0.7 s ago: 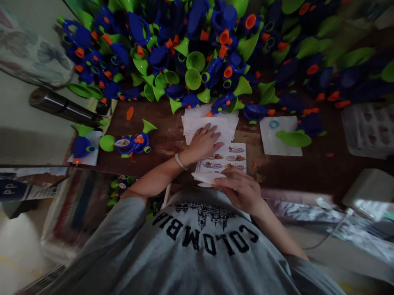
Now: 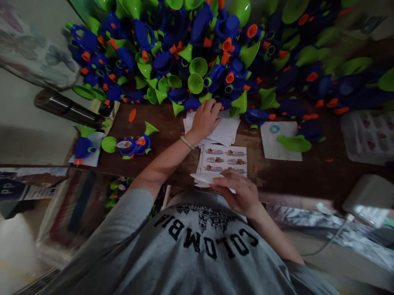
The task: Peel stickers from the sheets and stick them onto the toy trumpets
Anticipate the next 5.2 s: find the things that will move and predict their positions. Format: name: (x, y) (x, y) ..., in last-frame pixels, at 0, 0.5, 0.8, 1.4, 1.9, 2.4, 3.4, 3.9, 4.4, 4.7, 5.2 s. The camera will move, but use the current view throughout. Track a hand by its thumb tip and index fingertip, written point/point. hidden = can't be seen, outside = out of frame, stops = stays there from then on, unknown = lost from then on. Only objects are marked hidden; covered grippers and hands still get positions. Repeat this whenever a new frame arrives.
blue and green toy trumpet: (223, 104) (207, 102) (205, 137) (212, 153) (211, 150) (207, 154) (214, 148) (213, 150) (206, 152) (205, 146) (207, 150)
oval cartoon sticker: hidden hidden (233, 165) (245, 179) (224, 157) (221, 157) (221, 154) (220, 152) hidden hidden hidden
oval cartoon sticker: hidden hidden (269, 132) (248, 133) (251, 129) (246, 131) (252, 121) (311, 102) (248, 140) (224, 155) (215, 156)
left hand: (218, 118)/(221, 106) (217, 105)/(211, 93) (203, 136)/(219, 128) (219, 149)/(214, 123) (219, 151)/(225, 137) (218, 168)/(217, 137) (219, 163)/(218, 140) (212, 157)/(212, 135) (228, 174)/(217, 131) (215, 164)/(210, 127) (218, 172)/(219, 134)
right hand: (216, 186)/(211, 179) (242, 181)/(269, 168) (247, 162)/(285, 139) (249, 167)/(260, 134) (239, 152)/(271, 133) (232, 154)/(265, 132) (232, 148)/(266, 131) (239, 147)/(301, 118) unknown

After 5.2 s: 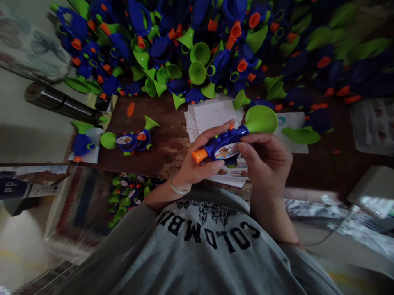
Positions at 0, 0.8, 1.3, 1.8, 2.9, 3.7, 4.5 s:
blue and green toy trumpet: hidden hidden (156, 131) (147, 141) (153, 143) stops
printed sticker sheet: (231, 170) (231, 170) (231, 170) (230, 159) (238, 153) (229, 166) hidden
oval cartoon sticker: (227, 151) (223, 147) hidden hidden (154, 142) stops
left hand: (226, 167)/(227, 127) (223, 160)/(225, 132) (166, 144)/(171, 129) (181, 149)/(179, 135) (212, 151)/(215, 138) (216, 156)/(211, 147) (218, 150)/(215, 156)
right hand: (235, 145)/(240, 140) (232, 142)/(264, 118) (226, 167)/(224, 159) (227, 170)/(224, 173) (235, 157)/(237, 144) (249, 152)/(247, 155) (224, 157)/(215, 160)

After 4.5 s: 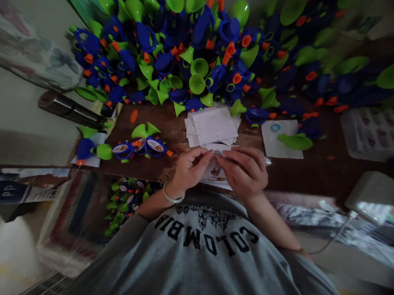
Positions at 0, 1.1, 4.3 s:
blue and green toy trumpet: (193, 105) (193, 105) (216, 148)
printed sticker sheet: (218, 160) (225, 146) hidden
oval cartoon sticker: hidden (258, 135) (280, 109)
left hand: (215, 153)/(213, 159) (217, 150)/(212, 154) (223, 164)/(213, 135)
right hand: (221, 161)/(213, 162) (229, 160)/(231, 153) (232, 150)/(290, 125)

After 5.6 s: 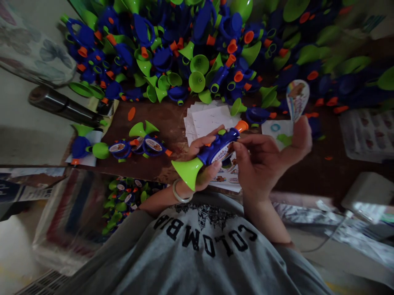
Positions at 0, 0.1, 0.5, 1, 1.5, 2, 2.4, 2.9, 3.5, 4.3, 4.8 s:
blue and green toy trumpet: (217, 147) (216, 148) (234, 142) (219, 145) (220, 150) (222, 149) (221, 148) (191, 138) (126, 143) stops
printed sticker sheet: (229, 164) (229, 164) (229, 164) (229, 164) (229, 164) (229, 164) (229, 164) (229, 164) (225, 150) (200, 153) (205, 135)
oval cartoon sticker: (222, 154) (221, 154) (233, 146) hidden hidden hidden hidden hidden hidden hidden hidden
oval cartoon sticker: (297, 99) (288, 100) (313, 104) (214, 158) (226, 154) (226, 153) (224, 153) (195, 142) (162, 142) (126, 141) (126, 141)
right hand: (234, 143)/(296, 116) (236, 140)/(297, 112) (246, 145)/(305, 128) (229, 160)/(236, 153) (237, 147)/(243, 145) (238, 147)/(243, 145) (235, 146)/(241, 143) (244, 140)/(275, 118) (241, 142)/(248, 129) (219, 154)/(221, 151) (225, 165)/(229, 152)

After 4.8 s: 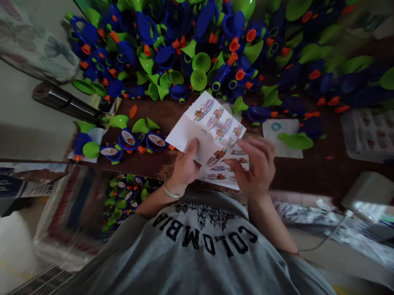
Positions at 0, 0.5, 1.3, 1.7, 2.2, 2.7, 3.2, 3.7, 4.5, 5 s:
blue and green toy trumpet: (259, 115) (259, 115) (258, 114) (223, 146) (219, 146) stops
printed sticker sheet: (206, 131) (210, 135) (220, 137) (213, 125) stops
oval cartoon sticker: (216, 157) (219, 161) (226, 125) (230, 105) (229, 151) (228, 150) (227, 148) (224, 150) (220, 150) hidden
oval cartoon sticker: hidden hidden (293, 68) (306, 103) (299, 107) (298, 107) (297, 108) (295, 98) (288, 92) hidden
left hand: (195, 137)/(198, 127) (203, 139)/(205, 131) (215, 144)/(209, 126) (227, 150)/(221, 129) (221, 160)/(209, 127) (222, 162)/(209, 128) (218, 159)/(208, 130) (220, 161)/(215, 133) (216, 157)/(210, 130) (224, 168)/(213, 131)
right hand: (226, 162)/(230, 149) (227, 154)/(226, 151) (252, 109)/(277, 79) (231, 150)/(292, 119) (239, 149)/(295, 123) (232, 149)/(294, 130) (233, 147)/(289, 129) (236, 142)/(292, 118) (231, 140)/(281, 108) unknown

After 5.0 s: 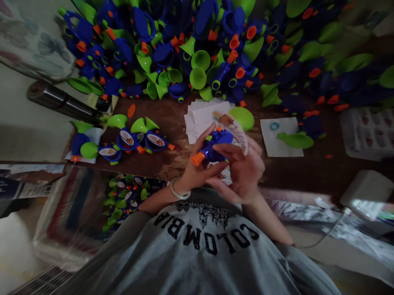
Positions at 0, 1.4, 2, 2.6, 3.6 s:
blue and green toy trumpet: (218, 143) (220, 146) (214, 147) (76, 148) hidden
left hand: (225, 168)/(213, 130) (218, 166)/(213, 136) (215, 163)/(211, 135) (87, 152)/(97, 150) (39, 202)/(37, 204)

